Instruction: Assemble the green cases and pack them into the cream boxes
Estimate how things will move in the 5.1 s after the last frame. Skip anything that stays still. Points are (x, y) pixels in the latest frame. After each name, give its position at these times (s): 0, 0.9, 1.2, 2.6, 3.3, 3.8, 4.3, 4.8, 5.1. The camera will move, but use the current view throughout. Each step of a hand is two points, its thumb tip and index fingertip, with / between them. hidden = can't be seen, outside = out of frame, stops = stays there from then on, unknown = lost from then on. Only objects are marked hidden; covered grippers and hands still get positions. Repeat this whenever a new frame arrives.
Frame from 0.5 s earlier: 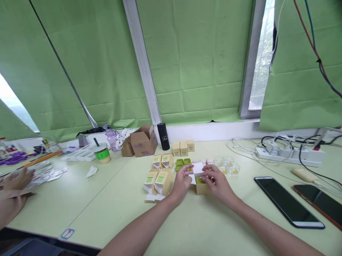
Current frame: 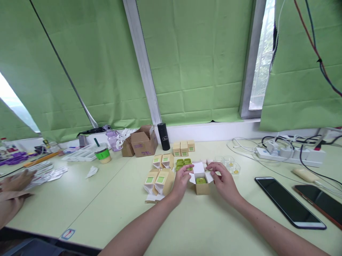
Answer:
left hand: (192, 177)/(194, 166) (198, 174)/(195, 167) (199, 175)/(195, 168) (199, 175)/(192, 167) (200, 175)/(196, 170) (200, 177)/(197, 174) (196, 175)/(196, 173) (199, 175)/(197, 174) (199, 176)/(198, 174)
right hand: (211, 171)/(206, 171) (210, 173)/(209, 168) (210, 174)/(209, 168) (204, 175)/(205, 170) (204, 176)/(205, 170) (209, 173)/(207, 170) (207, 177)/(205, 176) (208, 181)/(206, 182) (208, 182)/(206, 183)

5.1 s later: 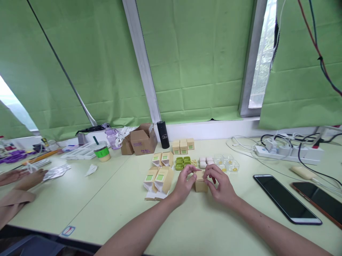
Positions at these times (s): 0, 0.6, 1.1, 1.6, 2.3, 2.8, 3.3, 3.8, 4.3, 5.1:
cream cardboard box: (200, 183) (201, 182) (201, 183) (200, 180) (201, 176) (201, 176) (202, 175) (204, 176) (196, 147) (192, 148)
left hand: (198, 174)/(197, 171) (199, 175)/(197, 172) (198, 177)/(198, 171) (198, 175)/(197, 167) (191, 171)/(192, 167) (190, 170)/(192, 170) (199, 178)/(199, 164) (202, 179)/(206, 168) (194, 149)/(196, 141) (193, 153)/(195, 146)
right hand: (207, 180)/(205, 180) (208, 182)/(206, 183) (208, 181)/(206, 184) (209, 178)/(204, 174) (210, 175)/(208, 168) (210, 171)/(208, 167) (212, 177)/(208, 179) stops

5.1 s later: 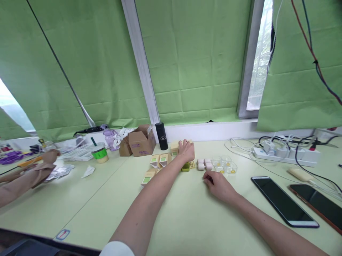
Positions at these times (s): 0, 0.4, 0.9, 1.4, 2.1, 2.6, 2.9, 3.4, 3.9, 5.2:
green square case: (185, 167) (185, 167) (185, 167) (185, 167) (185, 167) (186, 168) (187, 169) (191, 174) (196, 175) (201, 172)
left hand: (191, 155)/(193, 148) (196, 162)/(195, 154) (196, 160)/(194, 151) (196, 160)/(194, 151) (178, 172)/(182, 173) (179, 173)/(182, 173) (179, 174)/(183, 174) (183, 181)/(189, 181) (188, 183)/(193, 183) (194, 176)/(197, 170)
right hand: (208, 180)/(204, 181) (208, 180)/(204, 181) (208, 181)/(204, 182) (208, 181)/(204, 181) (207, 181)/(204, 182) (206, 181)/(204, 181) (206, 181)/(204, 179) (207, 179)/(204, 181) (203, 183)/(199, 169) (205, 178)/(206, 162)

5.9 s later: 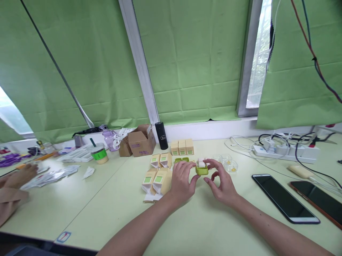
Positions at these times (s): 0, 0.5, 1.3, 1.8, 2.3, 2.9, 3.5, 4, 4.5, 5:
green square case: (202, 170) (201, 170) (201, 170) (201, 171) (194, 167) (187, 161) (188, 161) (191, 162) (195, 165) (197, 167)
small yellow pin: hidden hidden hidden hidden hidden hidden hidden (195, 180) (205, 165) (206, 166)
left hand: (197, 175)/(197, 166) (198, 172)/(195, 168) (194, 170)/(196, 173) (193, 176)/(201, 163) (193, 172)/(195, 161) (190, 165)/(185, 155) (190, 165)/(185, 156) (193, 168)/(187, 157) (198, 172)/(192, 161) (200, 173)/(194, 162)
right hand: (207, 177)/(207, 161) (206, 177)/(205, 162) (204, 175)/(202, 164) (204, 175)/(202, 166) (205, 175)/(202, 166) (200, 181)/(192, 173) (196, 177)/(191, 175) (199, 179)/(195, 180) (209, 164)/(208, 168) (209, 164)/(209, 167)

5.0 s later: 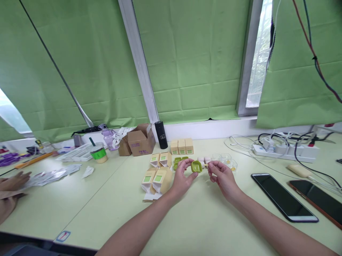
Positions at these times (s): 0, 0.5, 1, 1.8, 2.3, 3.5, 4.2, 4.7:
green square case: (196, 166) (197, 167) (199, 171) (201, 173) (202, 174) (200, 170) stops
small yellow pin: (206, 166) (206, 167) (204, 171) hidden hidden hidden (196, 170) (196, 170)
left hand: (199, 173)/(193, 161) (199, 173)/(194, 162) (200, 179)/(200, 166) (202, 181)/(202, 168) (202, 182)/(203, 169) (201, 177)/(198, 163) (196, 171)/(197, 174) (196, 171)/(196, 174)
right hand: (209, 163)/(209, 166) (205, 169)/(205, 166) (208, 171)/(203, 169) (207, 173)/(202, 173) (207, 174)/(202, 175) (206, 177)/(201, 164) stops

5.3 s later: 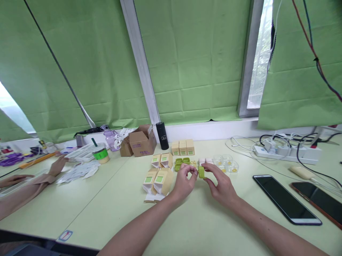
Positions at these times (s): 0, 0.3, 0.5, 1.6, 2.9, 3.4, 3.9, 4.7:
left hand: (197, 171)/(197, 175) (196, 171)/(197, 175) (196, 171)/(197, 175) (194, 170)/(194, 175) (200, 178)/(200, 167) (200, 178)/(200, 167) (200, 177)/(200, 167) (197, 174)/(197, 163)
right hand: (207, 177)/(202, 166) (207, 177)/(202, 166) (207, 177)/(203, 166) (207, 176)/(203, 165) (207, 178)/(200, 173) (207, 178)/(198, 172) (207, 178)/(198, 172) (207, 175)/(203, 172)

